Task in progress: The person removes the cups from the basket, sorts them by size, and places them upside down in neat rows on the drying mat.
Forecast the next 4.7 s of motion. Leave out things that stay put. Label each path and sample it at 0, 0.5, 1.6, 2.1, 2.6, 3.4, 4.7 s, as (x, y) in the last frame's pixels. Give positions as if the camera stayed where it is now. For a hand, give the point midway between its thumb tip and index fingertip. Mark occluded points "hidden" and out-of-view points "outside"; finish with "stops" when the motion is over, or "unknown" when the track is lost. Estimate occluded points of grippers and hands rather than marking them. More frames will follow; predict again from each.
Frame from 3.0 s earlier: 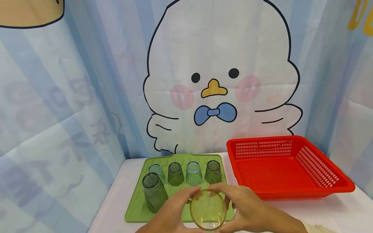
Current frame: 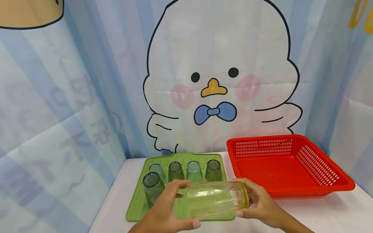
tall yellow transparent cup: (217, 199) (216, 200) (214, 196) (215, 196) (214, 194) (204, 192) (188, 191)
left hand: (197, 198) (200, 203) (172, 221) (152, 216) (145, 205) stops
right hand: (233, 194) (232, 191) (224, 188) (222, 185) (220, 184) (204, 181) (187, 181)

